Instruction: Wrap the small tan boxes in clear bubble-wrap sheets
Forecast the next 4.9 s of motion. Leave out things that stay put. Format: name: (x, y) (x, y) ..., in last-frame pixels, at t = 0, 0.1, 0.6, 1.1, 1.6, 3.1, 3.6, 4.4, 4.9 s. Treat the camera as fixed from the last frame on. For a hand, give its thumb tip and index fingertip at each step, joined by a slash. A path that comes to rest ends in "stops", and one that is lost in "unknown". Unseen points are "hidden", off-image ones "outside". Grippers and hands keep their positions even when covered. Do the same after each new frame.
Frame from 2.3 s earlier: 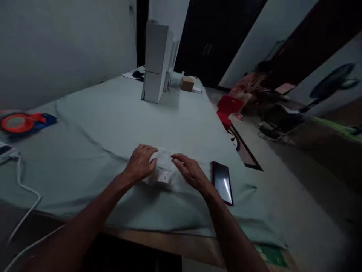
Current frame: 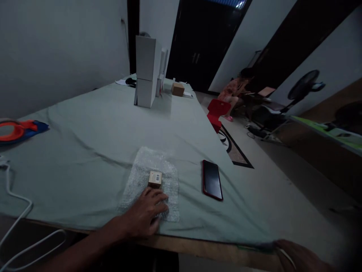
small tan box with label: (155, 179) (155, 179) (155, 178) (165, 175) (187, 169) (188, 170) (188, 170) (187, 170) (154, 175)
clear bubble-wrap sheet: (152, 181) (151, 182) (148, 179) (148, 182) (152, 182) (153, 182) (154, 181) (150, 182) (146, 176)
left hand: (154, 220)/(168, 212) (154, 221)/(168, 212) (158, 222)/(171, 208) (157, 221)/(168, 212) (154, 222)/(168, 212) (144, 195)/(146, 176) (142, 199)/(151, 182) (162, 218)/(166, 194) (163, 216)/(170, 192)

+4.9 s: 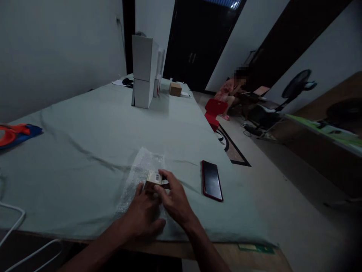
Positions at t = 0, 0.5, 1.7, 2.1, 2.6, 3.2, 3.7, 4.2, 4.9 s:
small tan box with label: (153, 180) (159, 183) (150, 185) (150, 186) (150, 186) (153, 190) (154, 193) (155, 191) (142, 190)
clear bubble-wrap sheet: (145, 180) (148, 187) (145, 186) (144, 187) (149, 177) (151, 179) (152, 181) (156, 180) (148, 178)
left hand: (163, 222)/(169, 196) (142, 205)/(146, 187) (128, 211)/(137, 206) (133, 211)/(138, 212) (143, 192)/(145, 191) (150, 185)/(150, 187) (151, 186)/(151, 189) (150, 186)/(151, 181) (140, 183)/(142, 174)
right hand: (160, 186)/(159, 172) (162, 186)/(164, 174) (154, 193)/(155, 178) (155, 192)/(155, 178) (163, 196)/(162, 177) (160, 185)/(162, 187) (161, 186)/(163, 189) (169, 184)/(166, 181) (154, 197)/(148, 189)

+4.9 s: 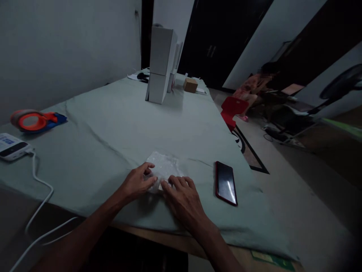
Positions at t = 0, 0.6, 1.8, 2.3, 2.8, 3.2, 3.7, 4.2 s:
small tan box with label: (156, 184) (151, 185) (163, 186) (157, 186) (154, 184) (156, 183) (159, 188) (165, 190)
clear bubble-wrap sheet: (161, 172) (158, 174) (165, 175) (161, 175) (159, 173) (160, 172) (163, 171) (167, 178)
left hand: (154, 177)/(155, 168) (145, 177)/(139, 168) (158, 187)/(163, 177) (151, 179)/(150, 184) (146, 178)/(143, 179) (148, 177)/(147, 176) (155, 182)/(160, 181) (157, 192)/(165, 190)
right hand: (166, 192)/(161, 183) (167, 188)/(159, 181) (172, 195)/(166, 192) (168, 194)/(163, 187) (160, 191)/(158, 185) (159, 188)/(157, 184) (165, 193)/(161, 190) (176, 191)/(170, 187)

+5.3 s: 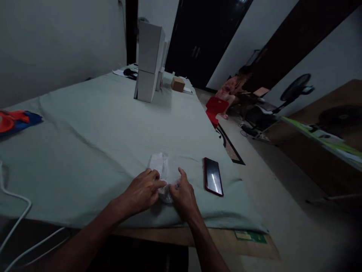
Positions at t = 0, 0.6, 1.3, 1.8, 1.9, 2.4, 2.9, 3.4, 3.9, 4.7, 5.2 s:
small tan box with label: (163, 190) (162, 189) (159, 188) (162, 189) (162, 189) (160, 190) (159, 189) (160, 190) (161, 185) stops
left hand: (154, 190)/(166, 187) (154, 190)/(164, 179) (153, 190)/(159, 167) (155, 184)/(160, 174) (154, 184)/(160, 172) (155, 186)/(160, 169) (155, 185)/(159, 168) (157, 186)/(163, 181) (157, 185)/(163, 181) (154, 179)/(157, 172) (154, 174)/(151, 158)
right hand: (172, 185)/(178, 168) (165, 176)/(170, 167) (160, 191)/(163, 169) (161, 193)/(163, 169) (162, 194)/(163, 169) (168, 187)/(167, 168) (168, 184)/(166, 167) (170, 180)/(167, 165) (162, 163)/(161, 160) (165, 182)/(162, 177) (169, 170)/(166, 167)

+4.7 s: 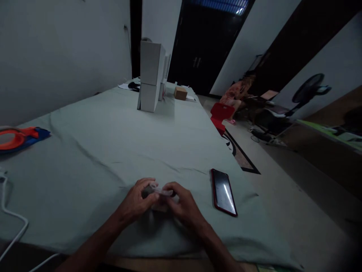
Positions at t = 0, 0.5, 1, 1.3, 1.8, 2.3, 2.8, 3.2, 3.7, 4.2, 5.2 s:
left hand: (154, 196)/(157, 187) (155, 189)/(151, 171) (154, 192)/(153, 172) (155, 191)/(154, 172) (156, 191)/(160, 189) (155, 192)/(159, 186) (156, 194)/(160, 190) (156, 197)/(160, 190) (155, 193)/(158, 181) (156, 192)/(158, 180) (163, 204)/(167, 191)
right hand: (167, 199)/(163, 194) (170, 185)/(168, 181) (162, 205)/(161, 185) (160, 205)/(160, 187) (209, 152)/(207, 147) (206, 159)/(203, 156) (166, 188)/(164, 184) (167, 187)/(166, 190) (164, 186)/(161, 182) (163, 197)/(161, 179) (167, 187)/(163, 183)

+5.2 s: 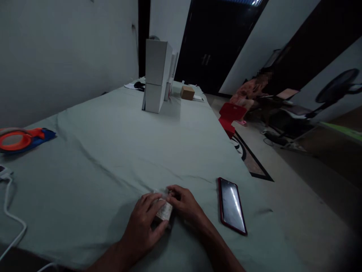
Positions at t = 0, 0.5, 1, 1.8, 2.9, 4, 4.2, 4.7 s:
left hand: (162, 217)/(167, 203) (162, 215)/(167, 202) (162, 215)/(165, 199) (163, 215)/(165, 199) (163, 212)/(163, 188) (161, 210)/(161, 195) stops
right hand: (167, 198)/(164, 192) (169, 196)/(164, 194) (168, 196)/(164, 195) (167, 196)/(167, 201) (167, 201)/(165, 193) (165, 211)/(162, 203) (165, 211)/(161, 204) (161, 213)/(163, 208)

